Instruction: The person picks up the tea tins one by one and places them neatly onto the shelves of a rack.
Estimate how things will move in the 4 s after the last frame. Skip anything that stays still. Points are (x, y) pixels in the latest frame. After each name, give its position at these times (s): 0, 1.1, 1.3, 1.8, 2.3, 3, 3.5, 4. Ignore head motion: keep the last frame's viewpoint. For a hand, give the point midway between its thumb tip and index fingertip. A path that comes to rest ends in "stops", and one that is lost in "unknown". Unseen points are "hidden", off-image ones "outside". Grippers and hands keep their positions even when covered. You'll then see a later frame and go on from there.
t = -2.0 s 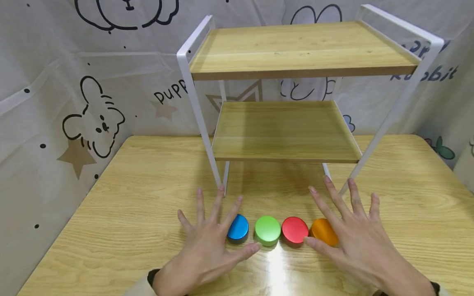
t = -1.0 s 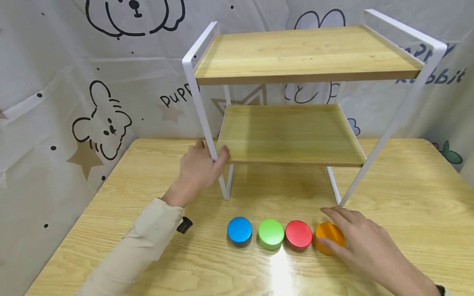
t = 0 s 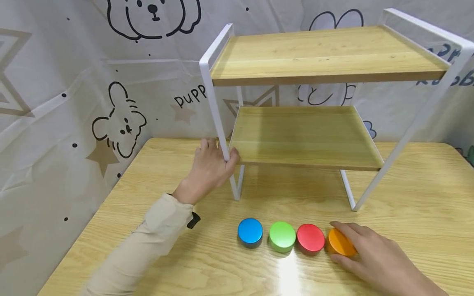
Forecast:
orange round tea tin: (341, 243) (345, 243) (346, 244) (346, 242) (346, 240) (349, 229) (339, 225) (340, 222)
right hand: (327, 238) (329, 235) (330, 237) (332, 236) (333, 235) (337, 222) (327, 217) (326, 215)

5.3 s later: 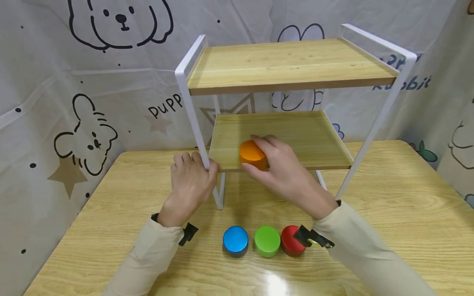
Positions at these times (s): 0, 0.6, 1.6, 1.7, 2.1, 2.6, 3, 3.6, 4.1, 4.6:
orange round tea tin: (253, 155) (231, 152) (228, 152) stops
right hand: (246, 152) (225, 148) (225, 146) (227, 146) (244, 153) (271, 195) (289, 226) (293, 231) (292, 232) (291, 235)

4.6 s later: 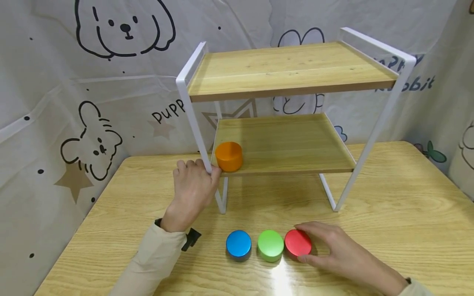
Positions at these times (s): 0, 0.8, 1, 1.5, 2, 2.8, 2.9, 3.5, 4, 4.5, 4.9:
red round tea tin: (298, 244) (298, 244) (298, 244) (299, 240) (301, 234) (295, 225) (293, 225) (291, 213) (285, 200) (280, 195) (276, 197)
right hand: (294, 239) (291, 242) (293, 243) (293, 237) (296, 232) (291, 223) (290, 223) (288, 211) (282, 200) (275, 195) (272, 195)

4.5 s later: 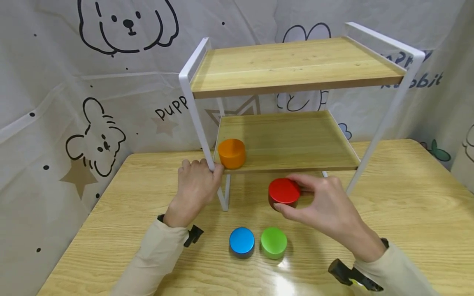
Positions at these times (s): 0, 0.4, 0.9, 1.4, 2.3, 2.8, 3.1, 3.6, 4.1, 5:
red round tea tin: (284, 194) (281, 195) (281, 193) (278, 178) (274, 157) (271, 153) (270, 151) (267, 151) stops
right hand: (278, 193) (276, 194) (277, 191) (274, 178) (270, 158) (267, 153) (267, 151) (263, 150) stops

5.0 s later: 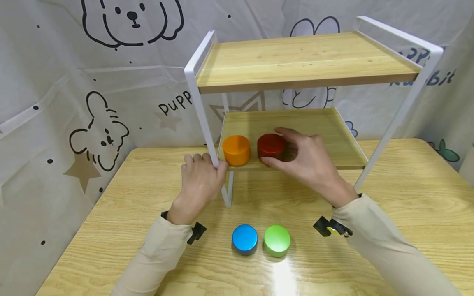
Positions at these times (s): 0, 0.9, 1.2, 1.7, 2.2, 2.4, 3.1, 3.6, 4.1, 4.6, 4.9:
right hand: (269, 146) (290, 155) (297, 165) (303, 181) (293, 202) (290, 207) (274, 229) (273, 235) (275, 238) (274, 236) (272, 236)

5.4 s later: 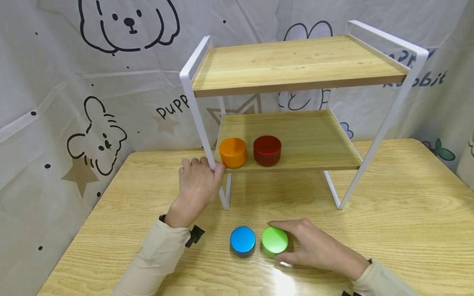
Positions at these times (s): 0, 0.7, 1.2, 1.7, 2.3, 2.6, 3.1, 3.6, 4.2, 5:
green round tea tin: (274, 242) (274, 242) (275, 239) (278, 235) (282, 230) (286, 222) (288, 212) (292, 204) (294, 196) (295, 190)
right hand: (270, 239) (269, 242) (270, 237) (273, 231) (277, 227) (280, 219) (283, 210) (286, 202) (288, 195) (290, 188)

